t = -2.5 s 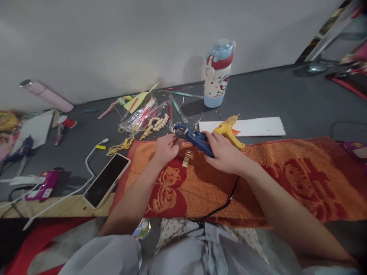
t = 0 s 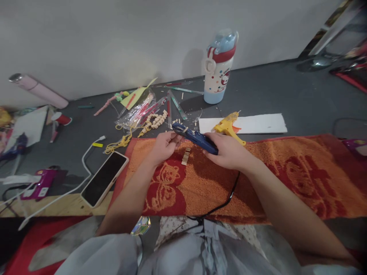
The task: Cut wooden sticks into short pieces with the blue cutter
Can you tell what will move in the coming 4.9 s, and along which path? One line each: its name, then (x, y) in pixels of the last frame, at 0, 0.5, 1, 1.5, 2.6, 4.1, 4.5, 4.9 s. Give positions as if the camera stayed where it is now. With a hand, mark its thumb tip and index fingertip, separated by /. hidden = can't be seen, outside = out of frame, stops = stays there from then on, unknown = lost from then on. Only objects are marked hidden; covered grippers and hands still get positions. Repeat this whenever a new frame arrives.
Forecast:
left hand: (182, 138)/(180, 145) (183, 137)/(175, 145) (180, 134)/(179, 144) (183, 133)/(185, 132) (182, 138)/(178, 140) (182, 134)/(180, 139) (179, 137)/(181, 145) (181, 135)/(182, 146)
right hand: (206, 151)/(203, 142) (208, 152)/(204, 143) (206, 150)/(203, 143) (207, 154)/(200, 137) (207, 158)/(196, 138) (209, 151)/(206, 139) (208, 150)/(206, 131) (212, 151)/(206, 137)

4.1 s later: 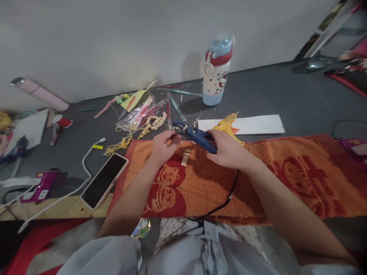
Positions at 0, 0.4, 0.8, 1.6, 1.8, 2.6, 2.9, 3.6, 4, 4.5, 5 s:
left hand: (182, 135)/(180, 141) (178, 138)/(180, 146) (180, 137)/(182, 148) (177, 140)/(182, 146) (177, 140)/(181, 146) (180, 137)/(181, 145) (183, 135)/(184, 135) (183, 138)/(183, 133) (182, 139)/(183, 135) (174, 142)/(177, 147) (183, 137)/(181, 148)
right hand: (208, 152)/(205, 140) (208, 151)/(205, 133) (211, 152)/(205, 138) (210, 151)/(208, 145) (211, 151)/(210, 147) (208, 151)/(208, 147) (207, 152)/(204, 143) (208, 157)/(201, 142) (209, 157)/(201, 141) (208, 152)/(203, 134) (208, 155)/(201, 138)

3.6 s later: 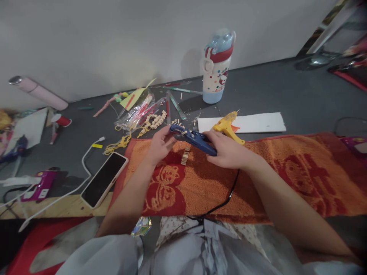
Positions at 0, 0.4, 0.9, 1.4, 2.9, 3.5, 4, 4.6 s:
left hand: (182, 137)/(182, 132) (182, 137)/(182, 133) (173, 141)/(176, 146) (183, 135)/(181, 146) (179, 136)/(177, 147) (178, 136)/(179, 143) (179, 136)/(181, 139) (178, 139)/(177, 146)
right hand: (208, 155)/(201, 141) (209, 155)/(200, 140) (207, 150)/(203, 132) (208, 154)/(201, 137) (206, 149)/(204, 140) (208, 150)/(206, 144) (205, 150)/(205, 144) (206, 151)/(204, 140)

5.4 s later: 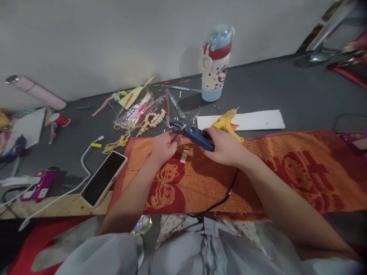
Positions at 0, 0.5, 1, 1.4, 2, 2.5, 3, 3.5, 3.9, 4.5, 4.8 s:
left hand: (176, 137)/(179, 144) (176, 137)/(177, 144) (175, 136)/(177, 143) (176, 136)/(176, 142) (175, 137)/(175, 142) (176, 134)/(176, 139) (180, 135)/(180, 127) (180, 134)/(179, 130) (180, 131)/(180, 134) (177, 132)/(179, 142) (178, 134)/(180, 142)
right hand: (204, 149)/(203, 139) (204, 148)/(204, 141) (205, 149)/(205, 144) (204, 149)/(205, 145) (204, 149)/(205, 146) (204, 149)/(201, 135) (205, 153)/(198, 139) (205, 153)/(197, 138) (205, 149)/(200, 136) stops

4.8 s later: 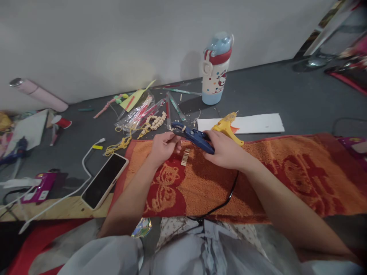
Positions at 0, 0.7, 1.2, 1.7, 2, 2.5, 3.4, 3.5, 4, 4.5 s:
left hand: (179, 137)/(181, 144) (182, 136)/(181, 145) (182, 136)/(180, 145) (181, 136)/(179, 145) (180, 139)/(180, 145) (180, 139)/(181, 147) (179, 138)/(180, 147) (179, 138)/(180, 147) (182, 138)/(181, 144) (186, 136)/(181, 135)
right hand: (205, 152)/(202, 140) (206, 152)/(203, 139) (206, 151)/(204, 141) (206, 152)/(204, 141) (206, 151)/(204, 141) (206, 151)/(205, 144) (208, 150)/(206, 144) (208, 151)/(206, 146) stops

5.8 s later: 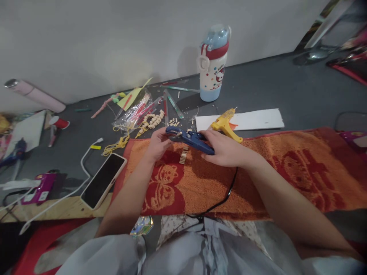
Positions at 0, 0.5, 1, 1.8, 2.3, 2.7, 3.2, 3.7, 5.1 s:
left hand: (178, 140)/(177, 134) (180, 134)/(178, 139) (179, 131)/(179, 141) (178, 135)/(181, 141) (181, 134)/(179, 141) (184, 134)/(181, 129) (183, 134)/(179, 130) (179, 133)/(179, 138) (179, 135)/(178, 144)
right hand: (204, 154)/(197, 137) (203, 149)/(201, 135) (204, 148)/(201, 134) (201, 148)/(202, 140) (205, 149)/(204, 143) (203, 151)/(203, 145) (202, 151)/(203, 145) (204, 148)/(202, 136) (205, 149)/(202, 133)

